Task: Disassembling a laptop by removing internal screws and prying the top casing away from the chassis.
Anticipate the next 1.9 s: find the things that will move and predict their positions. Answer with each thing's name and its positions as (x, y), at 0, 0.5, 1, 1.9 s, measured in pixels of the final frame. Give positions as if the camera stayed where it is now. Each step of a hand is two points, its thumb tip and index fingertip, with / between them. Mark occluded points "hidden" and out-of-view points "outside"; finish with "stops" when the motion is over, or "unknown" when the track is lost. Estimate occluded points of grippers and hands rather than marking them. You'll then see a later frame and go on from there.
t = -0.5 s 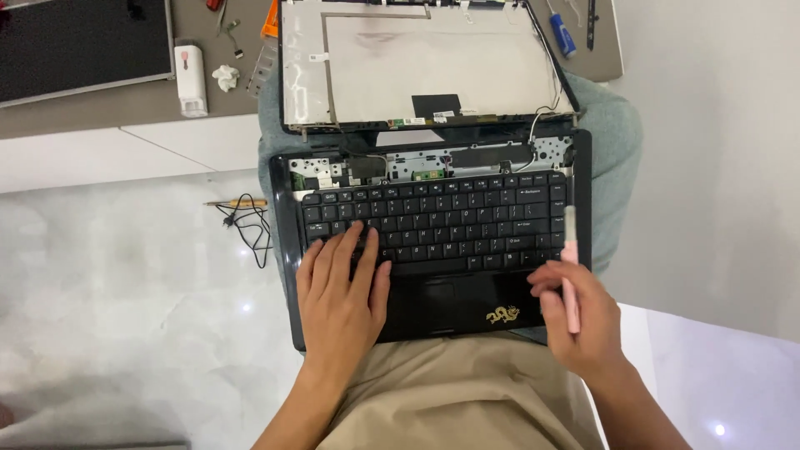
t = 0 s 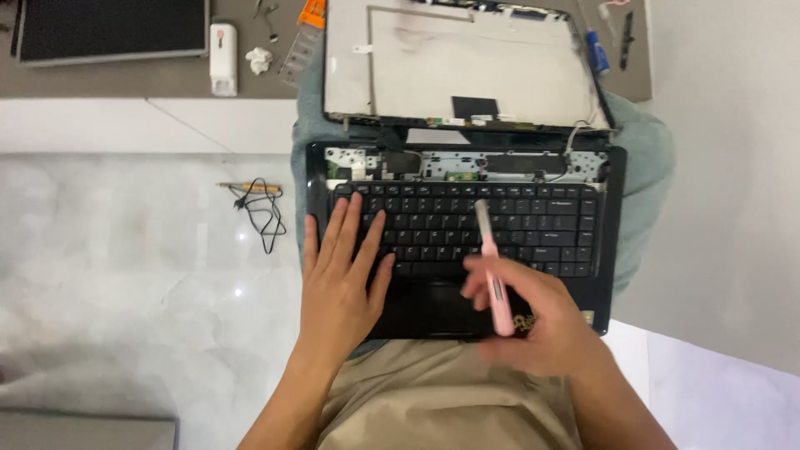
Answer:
pink cleaning brush: (494, 270) (456, 241) (456, 249) (479, 285)
left hand: (389, 257)/(381, 211) (398, 263)/(371, 207) (399, 263)/(372, 207) (420, 307)/(428, 293)
right hand: (476, 365)/(473, 260) (441, 243)/(432, 237) (441, 247)/(431, 243) (484, 281)/(482, 278)

